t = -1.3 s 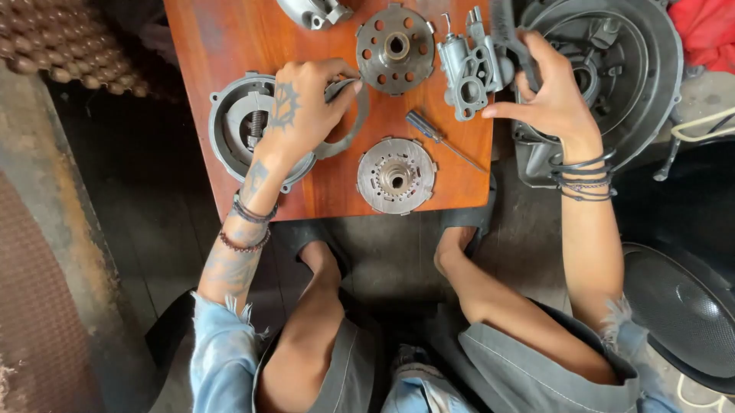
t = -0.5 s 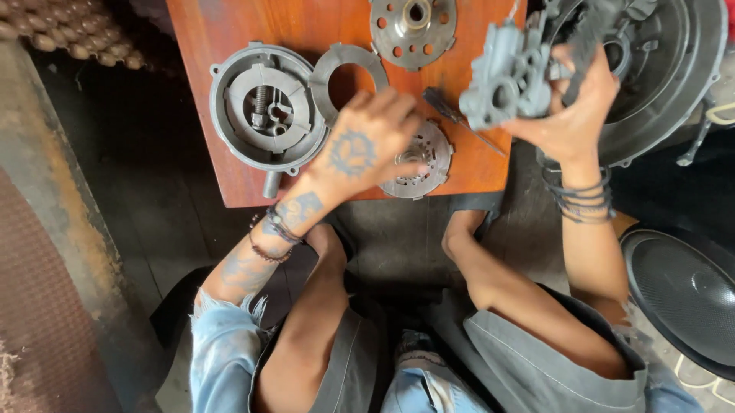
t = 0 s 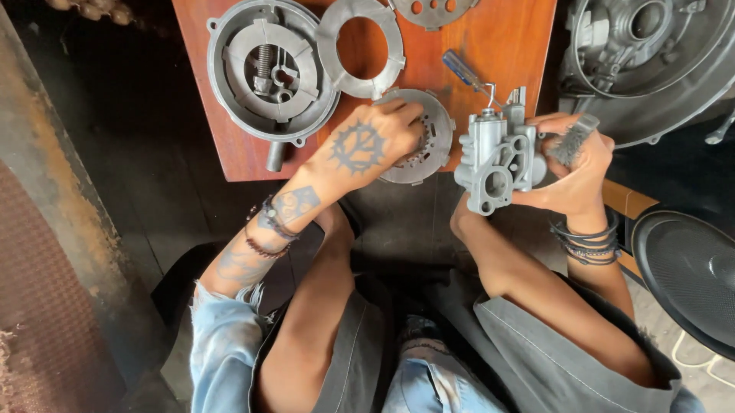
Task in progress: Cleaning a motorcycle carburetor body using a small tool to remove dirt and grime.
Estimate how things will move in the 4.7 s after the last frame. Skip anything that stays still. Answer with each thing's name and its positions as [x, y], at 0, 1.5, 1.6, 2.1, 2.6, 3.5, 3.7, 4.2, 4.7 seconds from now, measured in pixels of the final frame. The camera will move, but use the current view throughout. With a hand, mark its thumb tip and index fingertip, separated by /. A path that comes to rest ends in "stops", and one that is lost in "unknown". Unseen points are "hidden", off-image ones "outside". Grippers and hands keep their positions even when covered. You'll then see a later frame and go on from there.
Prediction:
silver carburetor body: [498, 158] [431, 155] [431, 155] [426, 156] stops
dark-handled wire brush: [571, 142] [464, 144] [474, 138] [463, 156] [459, 188] [483, 137] [477, 158] [488, 145] [480, 120]
round clutch plate with centre gear: [413, 137] hidden [508, 44] [489, 57] stops
right hand: [496, 188]/[538, 130] [434, 183]/[454, 125] [462, 181]/[474, 126] [475, 156]/[473, 146] [447, 177]/[449, 181] [439, 159]/[460, 168] [433, 174]/[455, 187] [447, 166]/[465, 172] [431, 133]/[457, 156]

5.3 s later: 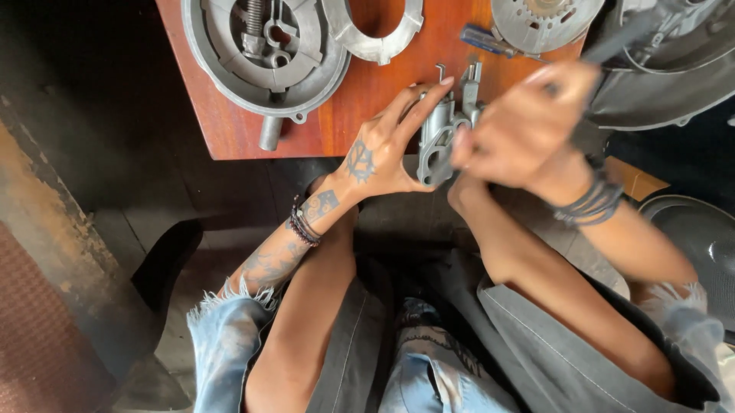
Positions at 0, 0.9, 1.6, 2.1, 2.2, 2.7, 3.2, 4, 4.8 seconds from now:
dark-handled wire brush: [523, 103] [529, 116] [517, 122] [532, 107] [522, 126] [543, 96] [523, 105] [516, 130] [556, 96]
right hand: [468, 124]/[495, 143] [479, 113]/[503, 138] [457, 137]/[487, 161] [478, 114]/[506, 144] [464, 138]/[492, 159] [490, 104]/[519, 132] [455, 123]/[487, 152] [469, 139]/[493, 164] [515, 86]/[540, 116]

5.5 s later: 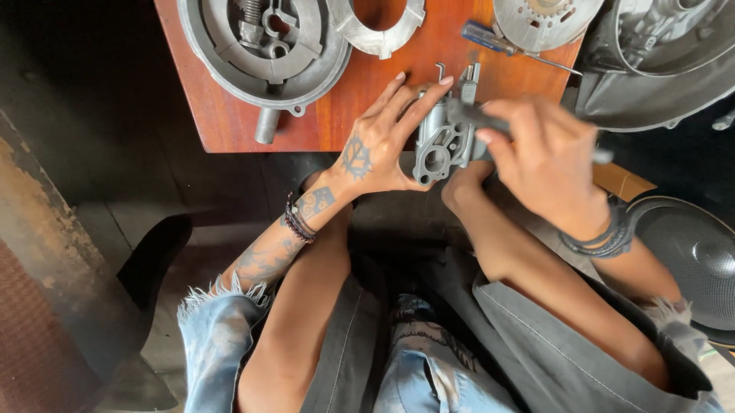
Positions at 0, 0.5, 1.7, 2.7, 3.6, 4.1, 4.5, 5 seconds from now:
dark-handled wire brush: [511, 128] [494, 160] [497, 146] [509, 170] [509, 184] [488, 199] [517, 194] [506, 191]
left hand: [458, 171]/[445, 83] [457, 172]/[442, 86] [447, 190]/[428, 85] [452, 185]/[429, 82] [445, 196]/[428, 85] [438, 197]/[427, 82] [451, 192]/[431, 84] [449, 188]/[428, 82]
right hand: [480, 136]/[492, 119] [456, 161]/[463, 153] [446, 153]/[460, 140] [466, 166]/[474, 157] [466, 174]/[475, 168] [443, 187]/[449, 187] [460, 187]/[460, 178] [461, 184]/[458, 181]

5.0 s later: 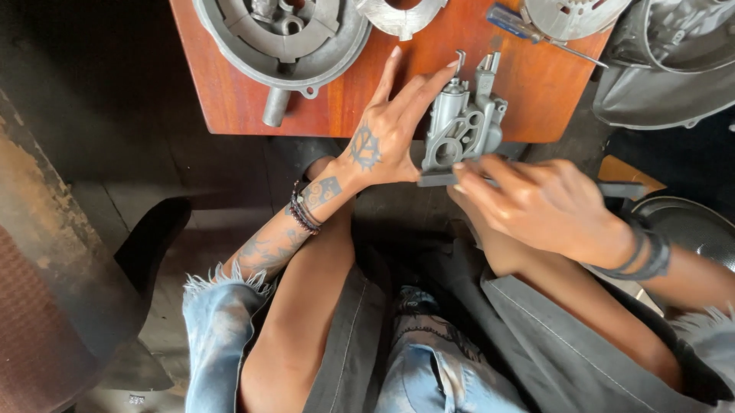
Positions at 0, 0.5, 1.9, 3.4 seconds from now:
dark-handled wire brush: [523, 184] [510, 180] [539, 165] [560, 100]
right hand: [475, 175]/[472, 172] [467, 172]/[457, 169] [483, 150]/[491, 148] [510, 120]/[524, 124]

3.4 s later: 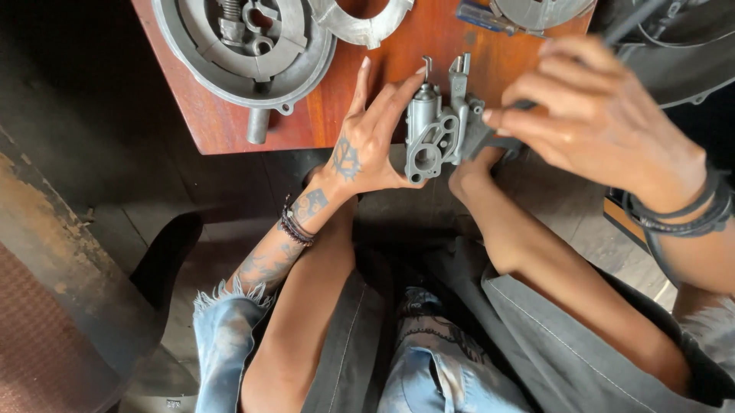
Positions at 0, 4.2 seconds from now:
silver carburetor body: [440, 131] [449, 89]
dark-handled wire brush: [540, 94] [664, 129]
right hand: [492, 119]/[505, 122] [647, 140]/[650, 113]

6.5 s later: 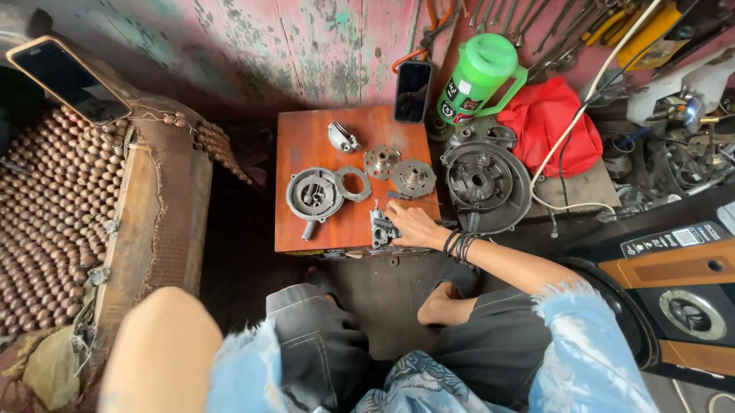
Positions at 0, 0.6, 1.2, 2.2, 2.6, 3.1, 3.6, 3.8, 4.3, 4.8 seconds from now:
silver carburetor body: [384, 228] [431, 229] [390, 243] [377, 234] [381, 222] [385, 222] [386, 229] [371, 219] [393, 232] [386, 230]
dark-handled wire brush: [401, 217] [466, 221] [462, 209] [428, 257] [430, 240] [430, 241] [432, 233] [424, 244] [438, 228] [435, 243]
right hand: [392, 245]/[390, 217] [436, 260]/[435, 206] [460, 217]/[455, 201] [419, 258]/[422, 256] [422, 244]/[432, 236] [429, 239]/[433, 238] [426, 232]/[429, 231] [424, 242]/[431, 244] [437, 230]/[434, 234] [432, 241]/[439, 247]

